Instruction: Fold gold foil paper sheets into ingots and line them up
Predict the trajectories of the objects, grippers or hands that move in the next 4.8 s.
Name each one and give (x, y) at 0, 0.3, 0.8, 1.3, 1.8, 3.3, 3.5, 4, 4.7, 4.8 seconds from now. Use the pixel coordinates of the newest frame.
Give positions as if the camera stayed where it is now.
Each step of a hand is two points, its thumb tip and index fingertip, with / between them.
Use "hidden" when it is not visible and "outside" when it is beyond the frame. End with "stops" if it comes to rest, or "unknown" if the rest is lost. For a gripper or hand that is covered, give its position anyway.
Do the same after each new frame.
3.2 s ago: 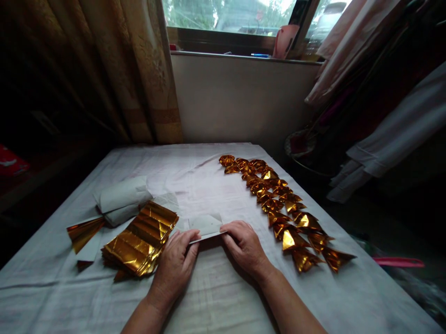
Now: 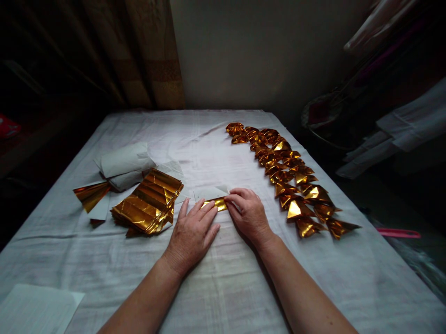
gold foil paper sheet with white backing: (215, 199) (212, 198) (212, 197) (211, 201) (215, 200) (219, 222) (217, 223) (218, 221) stops
left hand: (217, 224)/(220, 209) (217, 224)/(220, 208) (217, 226)/(219, 208) (206, 236)/(208, 213) (204, 231)/(206, 213) (208, 241)/(212, 231) (210, 239)/(213, 232) (207, 235)/(210, 227) (208, 240)/(214, 231) (208, 240)/(215, 230)
right hand: (227, 202)/(222, 198) (218, 213)/(214, 199) (216, 228)/(215, 203) (218, 226)/(219, 203) (223, 224)/(225, 201) (230, 239)/(228, 217) (225, 238)/(221, 224) (221, 231)/(222, 236) (224, 228)/(223, 229) (224, 228)/(223, 228)

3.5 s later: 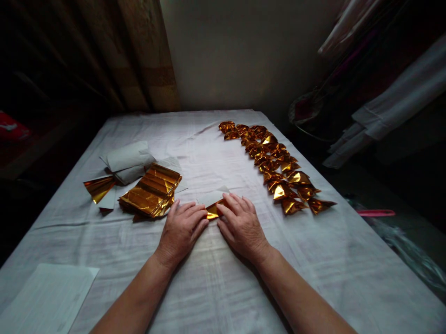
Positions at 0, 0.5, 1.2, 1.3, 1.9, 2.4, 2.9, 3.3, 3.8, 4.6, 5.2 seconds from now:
right hand: (220, 219)/(216, 207) (216, 213)/(217, 218) (219, 211)/(218, 212) (219, 211)/(218, 211) (214, 220)/(209, 212) (222, 223)/(216, 218) (221, 222)/(214, 218) (226, 216)/(218, 210) (224, 218)/(217, 209) (218, 218)/(215, 215) (220, 213)/(217, 211)

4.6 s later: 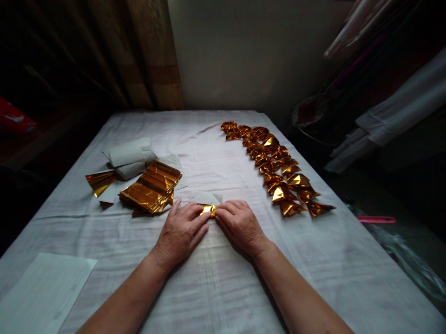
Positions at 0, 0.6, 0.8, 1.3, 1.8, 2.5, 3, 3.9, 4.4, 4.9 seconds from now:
left hand: (206, 225)/(213, 214) (205, 223)/(212, 216) (204, 223)/(212, 214) (205, 224)/(213, 216) (204, 225)/(212, 217) (205, 224)/(213, 214) (201, 221)/(202, 212) (202, 218)/(201, 217) (201, 216)/(201, 218) (199, 214)/(199, 211)
right hand: (216, 216)/(213, 214) (218, 212)/(216, 210) (217, 207)/(217, 209) (212, 206)/(218, 208) (219, 201)/(220, 204) (217, 203)/(217, 207) (218, 218)/(213, 214) (216, 220)/(216, 216) (219, 213)/(220, 218) (218, 209)/(220, 209)

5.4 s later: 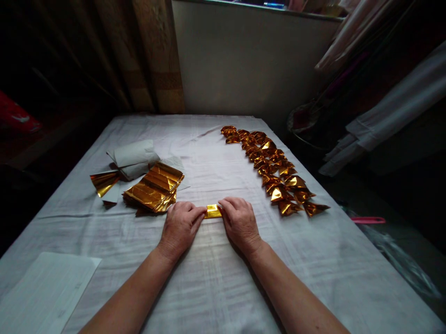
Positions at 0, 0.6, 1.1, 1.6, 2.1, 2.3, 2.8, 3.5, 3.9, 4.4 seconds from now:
left hand: (204, 214)/(206, 211) (201, 214)/(206, 210) (194, 218)/(197, 214) (210, 238)/(210, 214) (212, 219)/(209, 211) (217, 219)/(210, 210) (213, 222)/(213, 211) (206, 223)/(214, 210) (206, 222)/(212, 213) (199, 214)/(204, 196)
right hand: (221, 209)/(217, 203) (218, 230)/(217, 207) (217, 229)/(217, 206) unknown

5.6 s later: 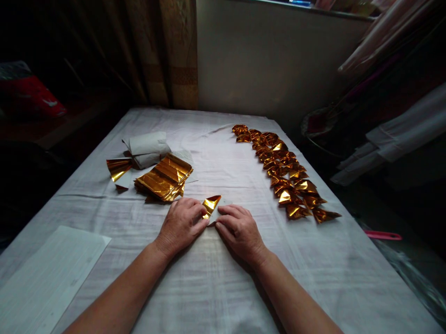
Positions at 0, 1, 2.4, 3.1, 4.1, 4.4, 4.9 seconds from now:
left hand: (206, 218)/(206, 217) (208, 221)/(206, 217) (208, 220)/(207, 217) (208, 217)/(211, 213) (209, 220)/(214, 215) (211, 219)/(215, 218) (212, 229)/(222, 223)
right hand: (218, 222)/(215, 224) (214, 219)/(216, 219) (235, 218)/(225, 203) (229, 218)/(225, 202) (222, 218)/(220, 217) (223, 216)/(224, 210) (225, 215)/(225, 212)

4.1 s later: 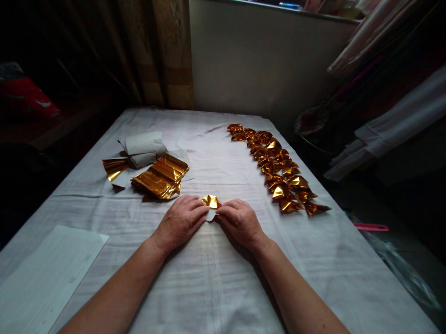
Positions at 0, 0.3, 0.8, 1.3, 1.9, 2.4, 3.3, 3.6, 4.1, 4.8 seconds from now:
left hand: (205, 216)/(210, 211) (206, 215)/(210, 214) (208, 224)/(218, 219) (209, 226)/(215, 222) (194, 215)/(199, 213) (198, 216)/(200, 210) (200, 208)/(198, 209) (200, 207)/(198, 209) (199, 204)/(201, 204) (200, 205)/(204, 203)
right hand: (217, 214)/(216, 214) (219, 212)/(219, 207) (220, 211)/(221, 209) (227, 208)/(224, 199) (215, 218)/(213, 212) (212, 221)/(212, 211) (217, 209)/(214, 208) (219, 205)/(217, 207) (221, 203)/(218, 202) (211, 222)/(210, 201)

